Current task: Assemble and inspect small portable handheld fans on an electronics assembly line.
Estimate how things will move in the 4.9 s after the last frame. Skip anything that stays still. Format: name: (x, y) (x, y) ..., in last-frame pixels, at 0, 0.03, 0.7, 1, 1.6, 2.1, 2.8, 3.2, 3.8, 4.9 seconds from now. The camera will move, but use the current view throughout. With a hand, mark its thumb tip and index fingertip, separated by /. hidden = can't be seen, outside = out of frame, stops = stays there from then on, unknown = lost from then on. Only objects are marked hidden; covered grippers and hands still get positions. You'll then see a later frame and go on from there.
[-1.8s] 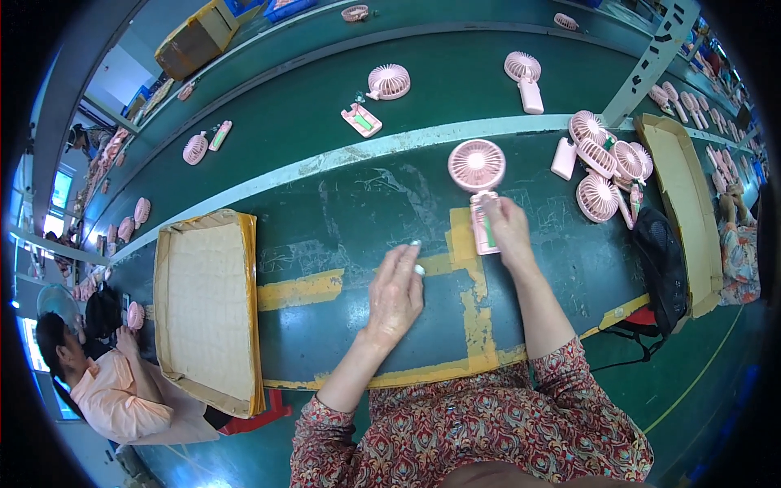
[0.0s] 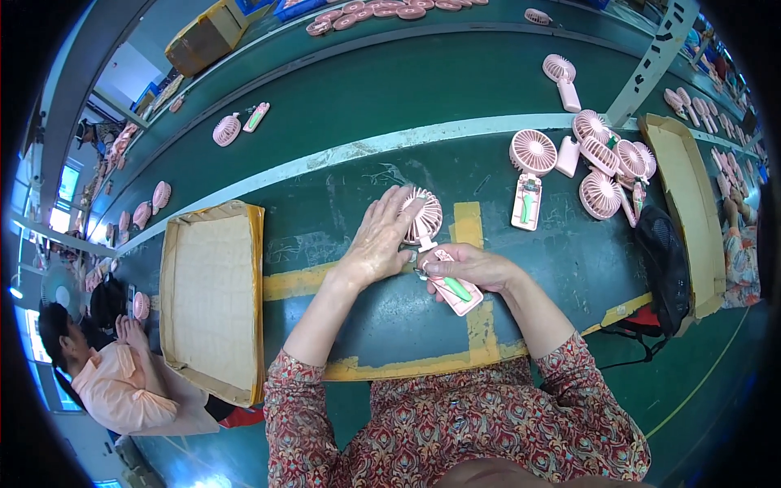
pink handheld fan with open handle: (434, 246) (435, 247) (402, 243) (397, 250) (414, 240) (416, 239) (429, 229) stops
left hand: (409, 249)/(420, 198) (409, 248)/(420, 198) (355, 260)/(348, 226) (366, 266)/(349, 234) (393, 220)/(374, 192) (399, 219)/(382, 193) (427, 248)/(427, 241) (433, 257)/(425, 237) (417, 256)/(417, 251) (418, 255)/(417, 253)
right hand: (429, 265)/(422, 269) (429, 268)/(420, 270) (445, 228)/(434, 234) (444, 227)/(438, 243) (429, 262)/(424, 265) (430, 255)/(421, 264) (436, 239)/(428, 250) (434, 240)/(427, 251) (442, 241)/(428, 246) (440, 236)/(427, 247)

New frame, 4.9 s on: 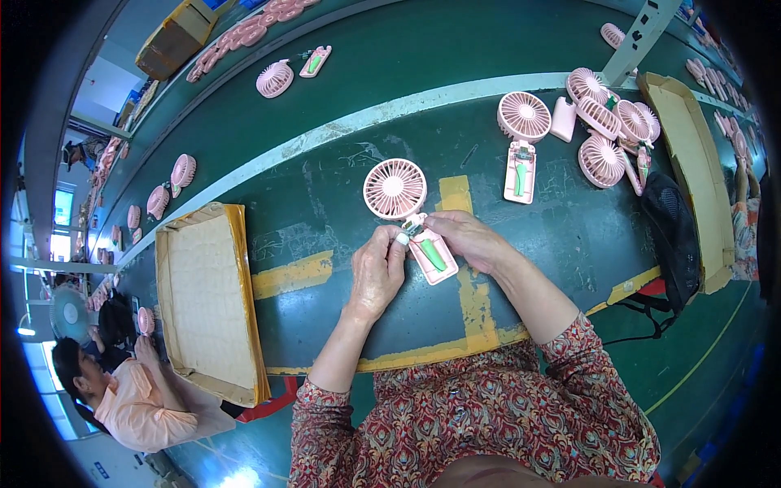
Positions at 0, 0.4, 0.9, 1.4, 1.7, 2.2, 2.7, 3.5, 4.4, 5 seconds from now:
pink handheld fan with open handle: (409, 215) (407, 215) (406, 216) (407, 216) (408, 214) (408, 213) (451, 162) (470, 141) stops
pink handheld fan with open handle: (289, 73) (289, 73) (289, 73) (289, 73) (289, 73) (289, 73) (289, 73) (289, 73) (387, 28) (379, 42)
left hand: (402, 241)/(401, 238) (402, 244)/(401, 236) (408, 251)/(414, 231) (412, 257)/(419, 233) (414, 253)/(422, 233) (400, 244)/(393, 215) (393, 238)/(390, 225) (390, 238)/(389, 224) (388, 35)/(340, 23) (387, 71)/(353, 55)
right hand: (424, 217)/(412, 229) (423, 221)/(413, 231) (420, 240)/(408, 236) (421, 247)/(408, 235) (422, 241)/(411, 231) (421, 218)/(412, 229) (459, 171)/(448, 179) (462, 178)/(460, 168) (432, 216)/(428, 204) (432, 210)/(427, 201)

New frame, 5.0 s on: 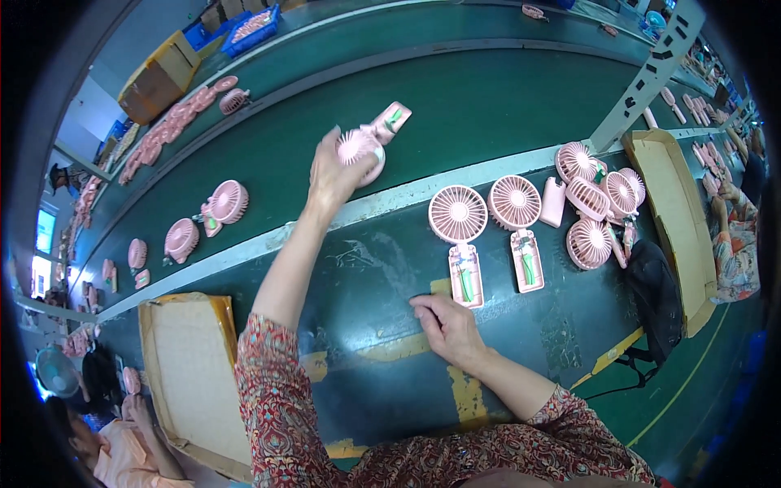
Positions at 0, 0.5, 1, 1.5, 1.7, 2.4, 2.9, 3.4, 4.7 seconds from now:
pink handheld fan with open handle: (370, 143) (334, 446) (333, 472) outside outside outside (372, 462) (371, 475) (378, 472)
left hand: (373, 159)/(336, 134) (361, 379)/(319, 340) (364, 411)/(334, 376) (318, 403)/(294, 376) (310, 406)/(287, 358) (355, 393)/(329, 349) (367, 386)/(353, 371) (404, 388)/(397, 375) (383, 384)/(380, 378)
right hand: (422, 310)/(417, 301) (423, 300)/(418, 291) (373, 317)/(356, 286) (390, 358)/(394, 344) (392, 367)/(395, 371) (404, 413)/(394, 407) (410, 367)/(400, 372) (405, 362)/(401, 368) (413, 351)/(396, 363)

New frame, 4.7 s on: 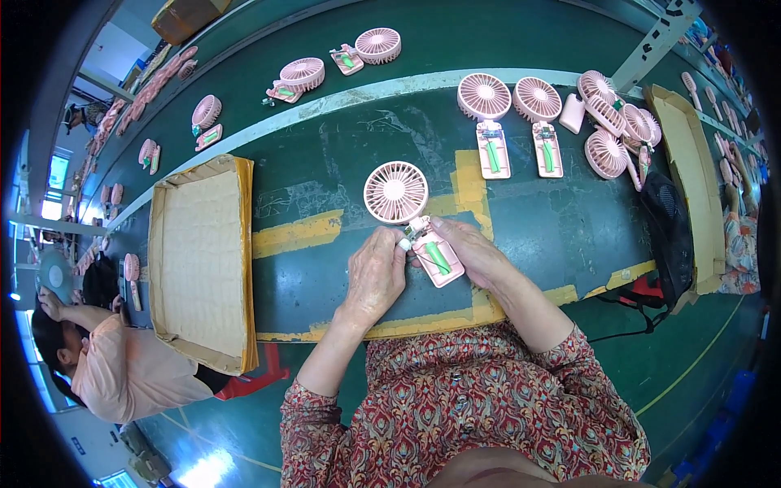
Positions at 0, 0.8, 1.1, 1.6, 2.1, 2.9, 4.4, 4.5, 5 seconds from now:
pink handheld fan with open handle: (410, 217) (409, 218) (408, 220) (407, 220) (407, 217) (411, 208) (422, 139) stops
left hand: (400, 248)/(398, 240) (402, 249)/(401, 241) (407, 251)/(415, 229) (414, 261)/(417, 234) (416, 260)/(422, 236) (397, 232)/(399, 230) (417, 154)/(415, 154) stops
right hand: (435, 214)/(415, 232) (430, 224)/(414, 234) (429, 229)/(415, 238) (423, 247)/(412, 241) (426, 246)/(416, 237) (426, 214)/(411, 227) (434, 157)/(439, 152) (436, 155)/(443, 148) (507, 133)/(509, 127)

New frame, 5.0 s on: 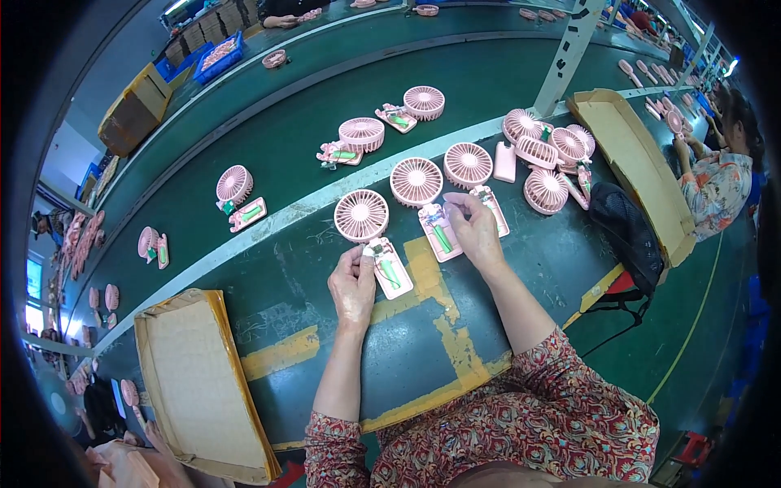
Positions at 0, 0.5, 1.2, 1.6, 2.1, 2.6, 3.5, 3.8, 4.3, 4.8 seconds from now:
pink handheld fan with open handle: (425, 203) (425, 203) (425, 203) (425, 203) (424, 204) (408, 227) (420, 235) stops
pink handheld fan with open handle: (372, 238) (372, 237) (372, 238) (371, 239) (370, 237) (350, 219) stops
left hand: (368, 255)/(366, 250) (368, 258)/(365, 250) (368, 258)/(365, 250) (366, 258)/(363, 251) (411, 285)/(374, 244) (420, 267)/(396, 248) (432, 269)/(422, 246) stops
right hand: (448, 208)/(449, 200) (438, 213)/(445, 206) (434, 216)/(441, 208) (438, 213)/(443, 208) (437, 228)/(441, 208) (429, 247)/(422, 236) (431, 244)/(422, 245) (432, 249)/(423, 246) unknown

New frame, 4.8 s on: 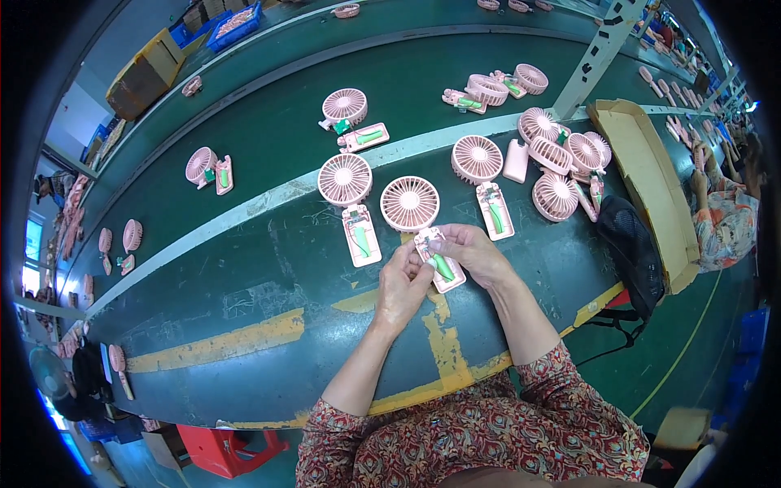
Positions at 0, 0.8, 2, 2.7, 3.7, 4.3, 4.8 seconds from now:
pink handheld fan with open handle: (422, 227) (422, 226) (431, 205) (443, 189) stops
pink handheld fan with open handle: (351, 203) (351, 203) (351, 203) (370, 202) (387, 202) stops
pink handheld fan with open handle: (207, 170) (207, 170) (207, 170) (207, 170) (277, 133) (248, 203) (276, 365)
left hand: (430, 264)/(423, 240) (429, 265)/(422, 240) (436, 265)/(418, 237) (397, 254)/(369, 222) (325, 158)/(307, 143) (301, 216)/(292, 217) (369, 333)/(357, 319)
right hand: (432, 244)/(424, 238) (432, 244)/(424, 238) (437, 221)/(434, 214) (457, 203)/(467, 193) (399, 271)/(399, 256) (393, 271)/(390, 265) (358, 290)/(354, 296)

